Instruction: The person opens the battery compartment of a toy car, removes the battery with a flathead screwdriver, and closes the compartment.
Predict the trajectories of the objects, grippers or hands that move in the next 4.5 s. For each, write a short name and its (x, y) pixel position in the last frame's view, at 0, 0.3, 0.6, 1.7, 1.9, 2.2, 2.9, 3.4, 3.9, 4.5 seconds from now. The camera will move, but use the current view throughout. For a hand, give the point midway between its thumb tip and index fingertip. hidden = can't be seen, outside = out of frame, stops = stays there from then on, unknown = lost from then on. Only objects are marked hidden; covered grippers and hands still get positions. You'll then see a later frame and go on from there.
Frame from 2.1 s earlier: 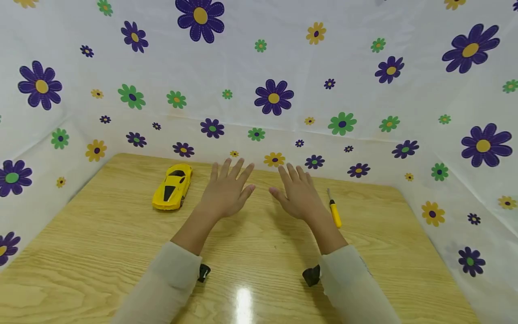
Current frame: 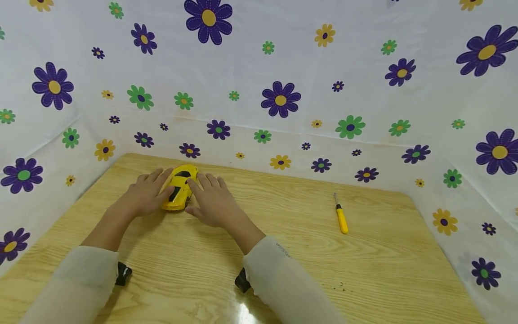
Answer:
yellow toy car: (180, 186) (179, 186) (179, 187) (179, 186) (181, 187) (184, 187) (194, 187) (200, 187) (209, 189) (219, 191)
left hand: (178, 177) (176, 179) (175, 180) (174, 185) (175, 185) (178, 185) (189, 186) (195, 187) (204, 188) (215, 189)
right hand: (191, 193) (184, 197) (183, 196) (180, 196) (181, 197) (185, 197) (196, 197) (203, 198) (212, 199) (223, 200)

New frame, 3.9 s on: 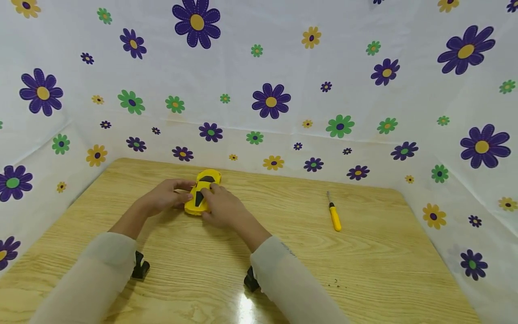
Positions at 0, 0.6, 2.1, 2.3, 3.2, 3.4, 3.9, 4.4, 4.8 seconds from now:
yellow toy car: (202, 191) (213, 193) (242, 198) (248, 198) (263, 202) stops
left hand: (198, 190) (208, 191) (237, 196) (243, 197) (257, 201) stops
right hand: (206, 201) (217, 202) (247, 208) (253, 208) (268, 212) (269, 213) stops

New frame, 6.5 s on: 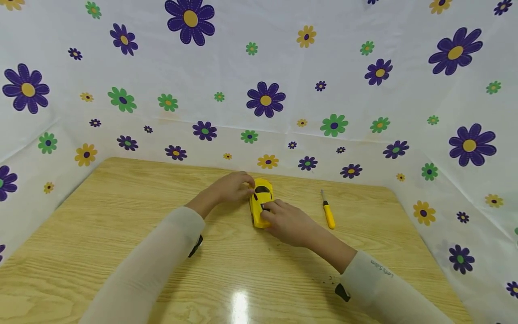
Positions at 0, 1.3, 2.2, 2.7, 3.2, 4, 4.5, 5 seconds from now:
yellow toy car: (261, 202) (261, 203) (262, 205) (261, 205) (262, 205) (263, 207) (263, 209) (264, 216)
left hand: (256, 189) (252, 195) (247, 205) (251, 203) (249, 204) (249, 211) (248, 213) (248, 220)
right hand: (265, 223) (273, 219) (281, 217) (273, 212) (275, 211) (280, 210) (281, 212) (281, 220)

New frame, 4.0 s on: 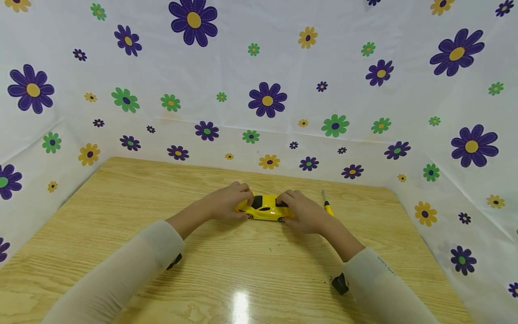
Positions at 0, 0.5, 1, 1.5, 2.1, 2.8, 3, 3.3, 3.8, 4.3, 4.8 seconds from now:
yellow toy car: (265, 207) (265, 209) (265, 216) (265, 223) (265, 229) (266, 235) (266, 234) (266, 235) (267, 235) (265, 232) (266, 227)
left hand: (251, 211) (250, 213) (249, 220) (248, 226) (250, 231) (250, 238) (250, 238) (249, 237) (248, 238) (246, 232) (248, 224)
right hand: (281, 210) (282, 212) (282, 220) (282, 227) (283, 233) (283, 240) (282, 240) (282, 240) (283, 239) (283, 234) (285, 227)

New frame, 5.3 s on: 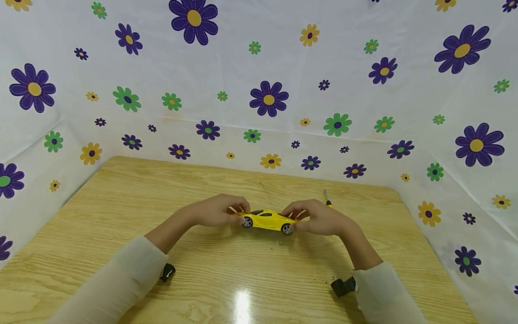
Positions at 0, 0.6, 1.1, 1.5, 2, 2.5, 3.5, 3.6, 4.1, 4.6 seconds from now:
yellow toy car: (267, 221) (268, 215) (268, 213) (268, 211) (268, 211) (267, 210) (267, 209) (267, 209) (264, 208) (262, 207)
left hand: (249, 217) (251, 207) (252, 201) (252, 198) (251, 198) (250, 199) (242, 201) (242, 200) (241, 199) (239, 197)
right hand: (286, 220) (287, 211) (290, 208) (292, 205) (293, 205) (295, 210) (297, 208) (297, 208) (295, 207) (292, 204)

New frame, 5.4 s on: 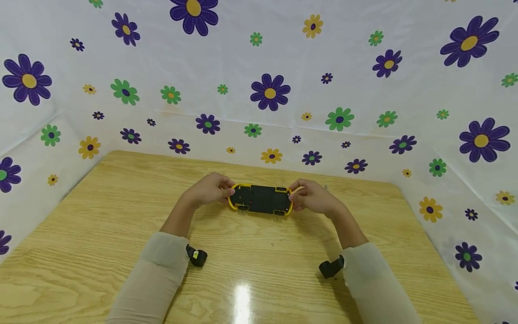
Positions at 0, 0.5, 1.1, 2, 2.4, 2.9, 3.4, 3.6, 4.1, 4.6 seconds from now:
right hand: (291, 194) (288, 192) (286, 191) (285, 190) (285, 190) (285, 192) (287, 193) (286, 192) (285, 185) (277, 190)

